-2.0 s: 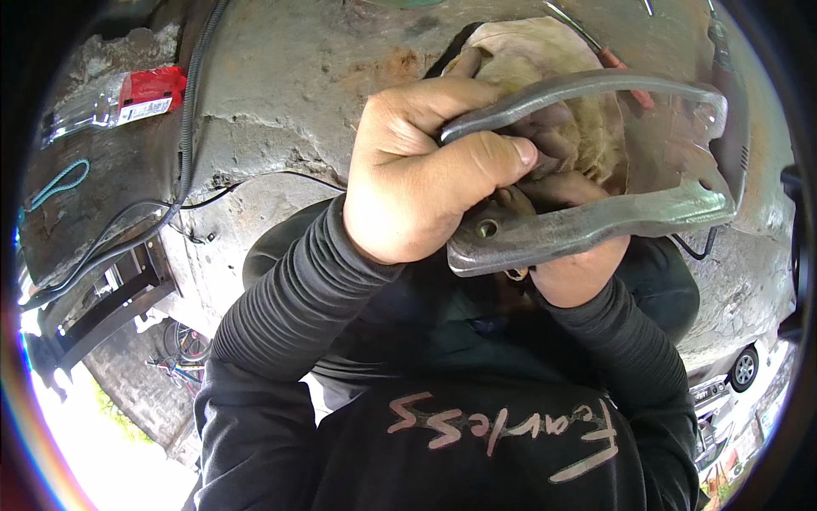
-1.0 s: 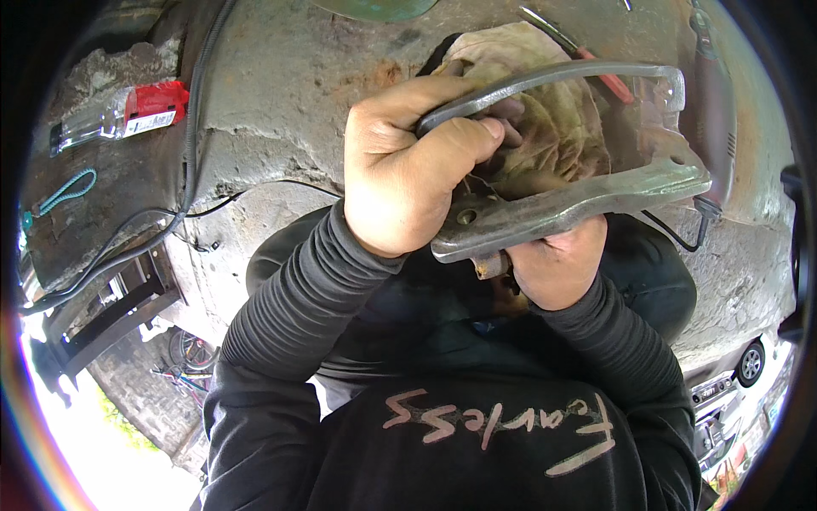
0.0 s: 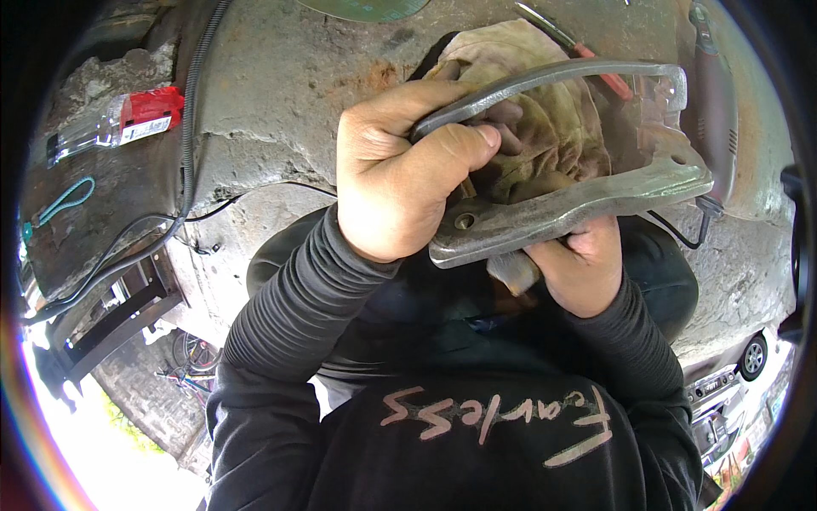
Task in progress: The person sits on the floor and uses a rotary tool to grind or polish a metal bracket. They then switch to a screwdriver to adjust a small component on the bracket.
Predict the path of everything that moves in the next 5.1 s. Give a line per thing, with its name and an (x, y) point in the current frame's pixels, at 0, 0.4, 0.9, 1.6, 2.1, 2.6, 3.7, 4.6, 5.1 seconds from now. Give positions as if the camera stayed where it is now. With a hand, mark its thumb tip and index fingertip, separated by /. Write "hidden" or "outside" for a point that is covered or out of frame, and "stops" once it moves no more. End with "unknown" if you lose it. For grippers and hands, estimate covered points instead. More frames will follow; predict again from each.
metal caliper bracket: (568, 174) (559, 169) (542, 195) (541, 222) (558, 151) (578, 225) (560, 286) (566, 270) (550, 284)
small grey sandpaper piece: (513, 271) (540, 271) (570, 271) (536, 229) (559, 253) (513, 206) hidden hidden hidden
left hand: (481, 134)/(508, 114) (453, 148)/(480, 117) (359, 197)/(403, 103) (368, 221)/(415, 130) (385, 147)/(436, 95) (443, 205)/(492, 133) (443, 287)/(502, 192) (443, 259)/(496, 161) (428, 279)/(501, 171)
right hand: (515, 229)/(509, 211) (535, 235)/(521, 209) (579, 215)/(555, 204) (609, 238)/(567, 208) (593, 207)/(561, 168) (522, 237)/(519, 215) (477, 272)/(471, 230) (475, 283)/(475, 231) (480, 268)/(481, 238)

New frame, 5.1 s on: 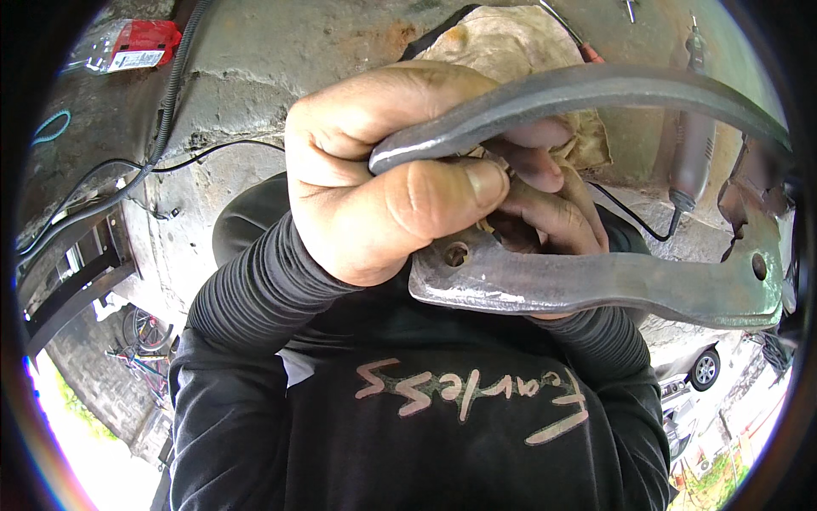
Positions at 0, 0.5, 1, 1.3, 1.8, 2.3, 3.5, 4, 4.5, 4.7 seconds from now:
metal caliper bracket: (587, 217) (583, 205) (593, 210) (599, 211) (599, 198) (595, 213) (603, 187) (604, 199) (611, 192) (612, 187)
small grey sandpaper piece: hidden (511, 216) hidden hidden hidden hidden (484, 284) (490, 295) stops
left hand: (488, 193)/(534, 123) (484, 183)/(530, 117) (509, 190)/(545, 120) (512, 193)/(546, 121) (505, 180)/(526, 96) (511, 195)/(541, 121) (485, 161)/(525, 84) (510, 181)/(533, 97) (516, 182)/(540, 107) (508, 178)/(535, 103)
right hand: (479, 229)/(489, 195) (518, 216)/(528, 178) (505, 206)/(517, 189) (496, 199)/(515, 188) (484, 221)/(508, 198) (500, 205)/(513, 199) (486, 197)/(501, 174) (493, 192)/(511, 183) (496, 196)/(511, 186) (495, 194)/(509, 180)

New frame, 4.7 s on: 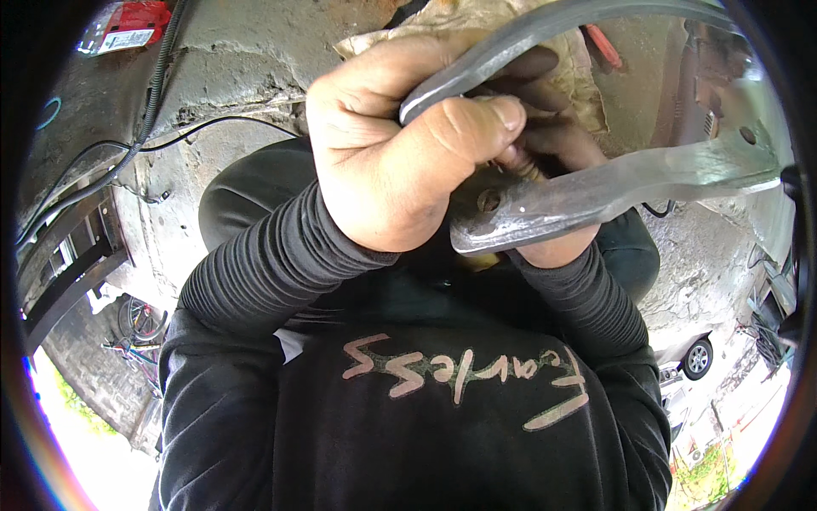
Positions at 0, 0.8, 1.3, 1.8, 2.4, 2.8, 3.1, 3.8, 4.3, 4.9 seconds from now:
metal caliper bracket: (600, 138) (544, 80) (547, 74) outside outside outside (216, 183) outside outside outside
small grey sandpaper piece: (480, 261) (570, 142) (607, 86) (622, 59) (639, 81) stops
dirty beige rag: (479, 20) (479, 20) (479, 20) (479, 20) (479, 20) (481, 47) (571, 202) (454, 446) (430, 483) (495, 341)
left hand: (486, 124)/(517, 58) (391, 74)/outside (407, 77)/(414, 13) (131, 15)/(141, 0) (148, 19)/(157, 6) (101, 105)/(105, 83) (108, 350)/(83, 275) outside outside outside
right hand: (479, 154)/(493, 138) (572, 171)/(581, 122) (611, 110)/(622, 81) (635, 108)/(648, 77) (601, 119)/(614, 90) (463, 116)/(457, 73) (570, 201)/(596, 86) (446, 410)/(423, 402) (440, 462)/(410, 465) (484, 327)/(458, 293)

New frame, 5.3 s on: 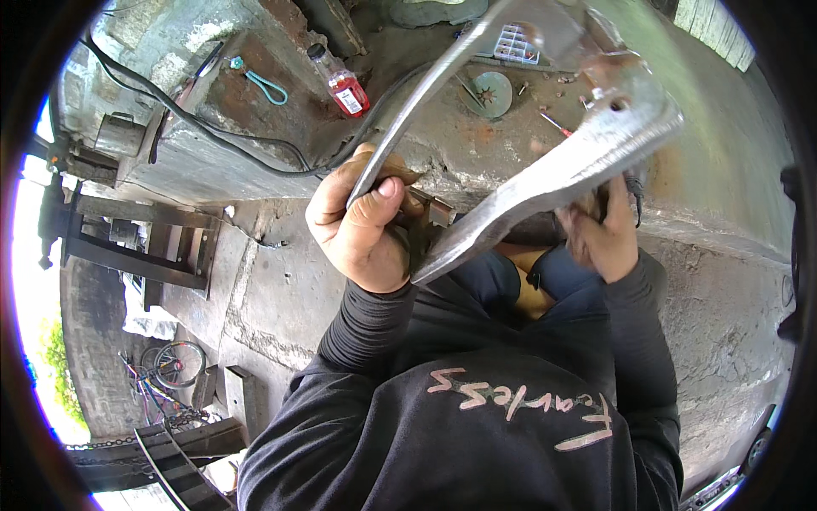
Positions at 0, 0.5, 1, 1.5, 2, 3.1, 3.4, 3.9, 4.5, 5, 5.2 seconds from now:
metal caliper bracket: (511, 147) (410, 149) (490, 204) (594, 200) (666, 215) (568, 166) (558, 144) (560, 136) (572, 137) stops
dirty beige rag: (574, 224) (564, 197) (552, 173) (540, 150) stops
grey and orange rotary tool: (631, 150) (631, 150) (631, 150) (631, 150) (631, 150) (631, 150) (631, 150) (631, 150) (631, 150) (663, 175) (658, 216)
left hand: (387, 187)/(384, 156) (398, 153)/(412, 165) (505, 228)/(516, 238) (472, 190)/(559, 195) (492, 220)/(541, 175) (514, 139)/(506, 119) (510, 126)/(499, 111) (518, 123)/(500, 110) (517, 115)/(521, 93) stops
right hand: (576, 212)/(584, 167) (558, 164)/(521, 107) (673, 75)/(541, 44) (749, 212)/(675, 151) (737, 333)/(741, 254) (602, 239)/(601, 196) (604, 196)/(596, 170) (619, 165)/(608, 162) (631, 141)/(648, 121) (672, 185)/(666, 159) (685, 209)/(650, 199)

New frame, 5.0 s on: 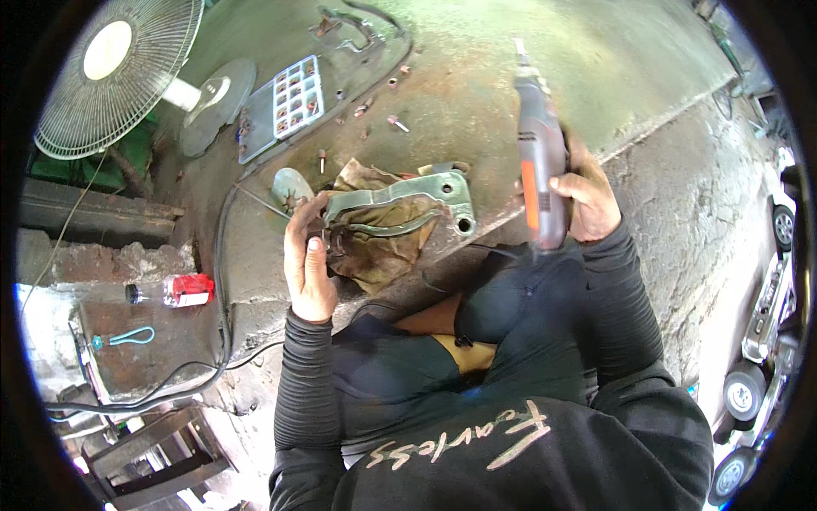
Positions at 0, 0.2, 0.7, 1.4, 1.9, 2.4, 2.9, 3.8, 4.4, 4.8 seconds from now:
metal caliper bracket: (393, 204) (393, 204) (393, 204) (412, 210) (339, 200) (339, 215) (345, 207) (342, 232) stops
grey and orange rotary tool: (541, 160) (559, 227) (527, 305) (522, 299) (520, 306) (478, 321) (477, 323) (473, 303) stops
left hand: (316, 240)/(315, 201) (316, 234)/(315, 197) (319, 228)/(322, 196) (447, 205)/(443, 162) (271, 146)/(298, 139) (275, 227)/(285, 204) (267, 219)/(288, 203) (282, 199)/(297, 191) stops
right hand: (560, 173)/(535, 127) (593, 194)/(538, 205) (568, 265)/(504, 276) (559, 262)/(501, 280) (554, 274)/(496, 285) (485, 285)/(465, 313) (475, 290)/(460, 305) (467, 321)/(468, 278) (473, 323)/(468, 280) (464, 328)/(471, 277)

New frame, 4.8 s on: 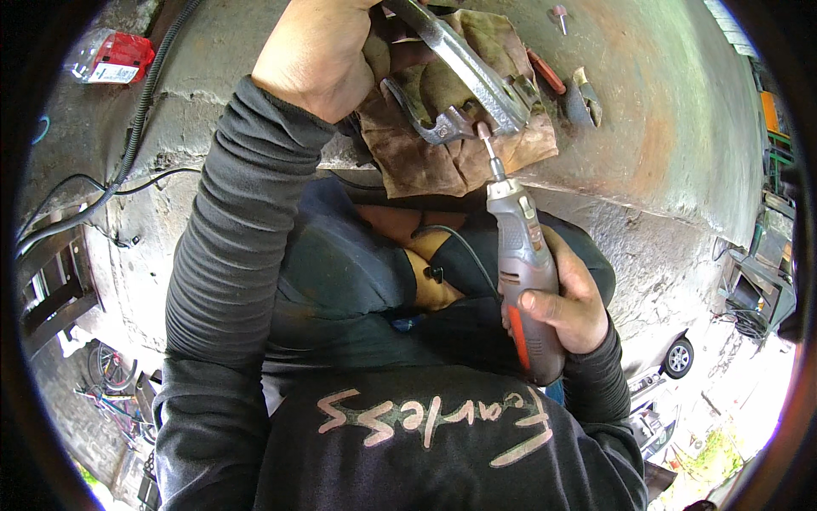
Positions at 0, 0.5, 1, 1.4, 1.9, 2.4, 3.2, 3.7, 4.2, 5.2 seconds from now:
grey and orange rotary tool: (526, 275) (522, 277) (523, 279) (510, 279) (527, 263) (559, 240) (551, 248) (557, 242) stops
left hand: outside outside outside outside outside outside outside/(400, 8) outside/(405, 2) outside/(406, 1) outside/(401, 15)
right hand: (520, 302)/(515, 226) (519, 311)/(510, 230) (515, 307)/(507, 229) (501, 315)/(493, 230) (521, 291)/(513, 213) (551, 285)/(540, 187) (538, 294)/(529, 192) (544, 282)/(538, 185) stops

